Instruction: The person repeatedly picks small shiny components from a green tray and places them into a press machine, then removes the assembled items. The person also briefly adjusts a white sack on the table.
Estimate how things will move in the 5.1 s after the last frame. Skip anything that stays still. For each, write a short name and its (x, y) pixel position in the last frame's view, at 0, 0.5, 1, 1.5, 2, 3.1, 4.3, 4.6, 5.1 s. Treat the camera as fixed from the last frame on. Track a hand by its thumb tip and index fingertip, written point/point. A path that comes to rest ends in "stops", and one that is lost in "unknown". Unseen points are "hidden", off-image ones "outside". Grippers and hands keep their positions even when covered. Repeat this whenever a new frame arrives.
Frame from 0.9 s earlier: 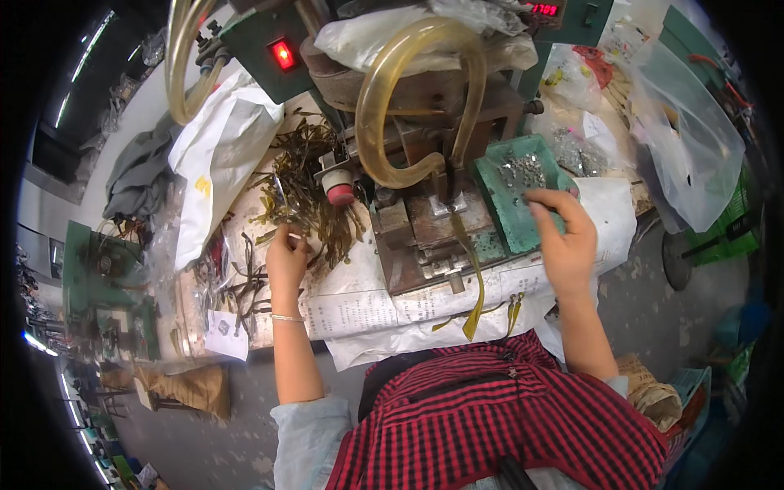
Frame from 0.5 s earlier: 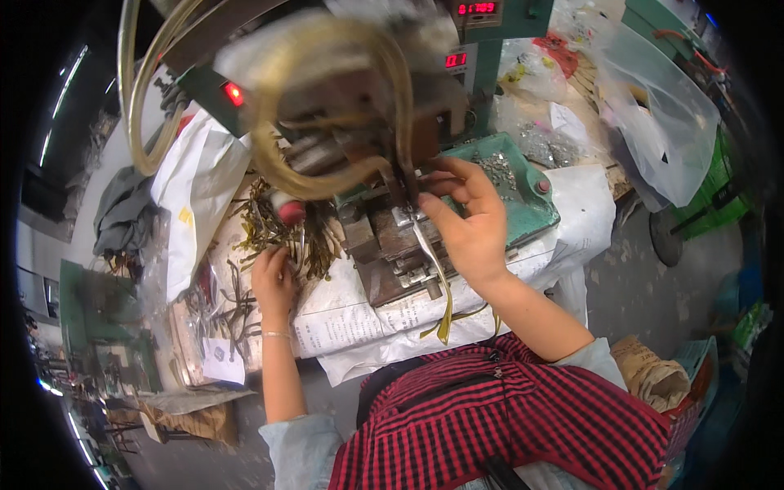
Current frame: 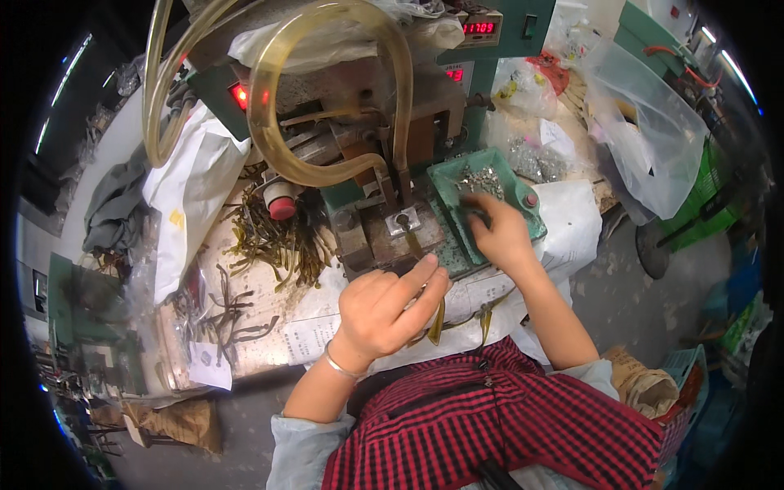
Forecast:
olive green strip: hidden hidden hidden (274, 275) (301, 255) (442, 272) (430, 278) hidden hidden
olive green strip: hidden hidden hidden hidden hidden hidden (266, 257) (410, 264) (428, 269)
left hand: (437, 283)/(442, 275) (436, 284)/(444, 274) (258, 244)/(258, 238) (285, 288)/(281, 271) (308, 260)/(292, 263) (395, 321)/(394, 311) (276, 250)/(277, 254) (423, 294)/(420, 282) (437, 273)/(438, 267)
right hand: (475, 217)/(467, 199) (495, 226)/(497, 219) (492, 207)/(491, 200) (514, 235)/(514, 224) (418, 211)/(432, 176) (491, 217)/(494, 213) (416, 215)/(427, 177) (414, 248)/(423, 182) (505, 227)/(506, 219)

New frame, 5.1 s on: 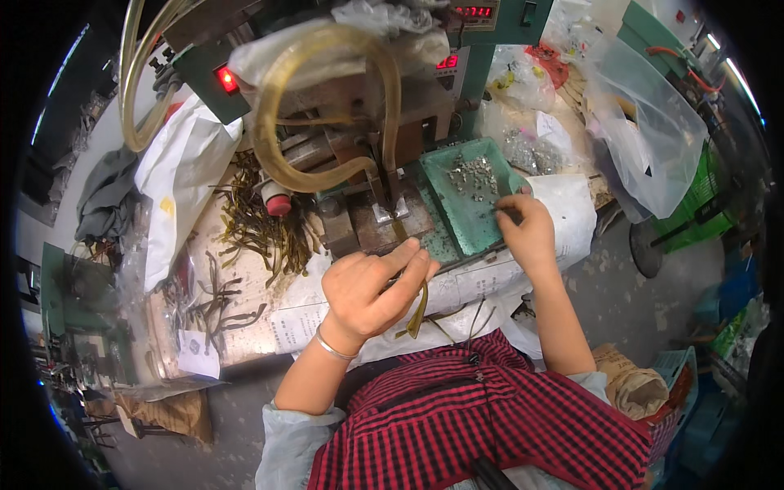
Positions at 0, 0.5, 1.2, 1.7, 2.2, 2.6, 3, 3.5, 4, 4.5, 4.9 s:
olive green strip: hidden hidden (232, 221) (266, 234) (414, 256) (398, 265) (419, 278) (419, 278) (419, 278) hidden hidden
olive green strip: hidden hidden hidden hidden hidden hidden hidden (232, 229) (276, 233) (411, 263) (420, 262)
small shiny metal piece: hidden hidden (455, 202) (389, 201) hidden hidden hidden hidden hidden hidden hidden
small shiny metal piece: hidden hidden hidden hidden hidden hidden hidden (473, 207) (388, 200) hidden hidden
left hand: (425, 263)/(426, 257) (253, 270)/(250, 265) (243, 229)/(236, 218) (284, 248)/(279, 244) (425, 262)/(428, 256) (402, 298)/(407, 281) (239, 252)/(240, 247) (247, 234)/(243, 228) (279, 243)/(267, 238) (417, 258)/(422, 256) (419, 267)/(425, 254)
right hand: (498, 218)/(500, 210) (503, 208)/(504, 203) (466, 213)/(463, 199) (397, 208)/(412, 161) (511, 173)/(530, 146) (501, 212)/(504, 207) (494, 198)/(493, 189) (485, 216)/(480, 204) (395, 204)/(407, 162) (503, 162)/(524, 129) (501, 204)/(505, 198)

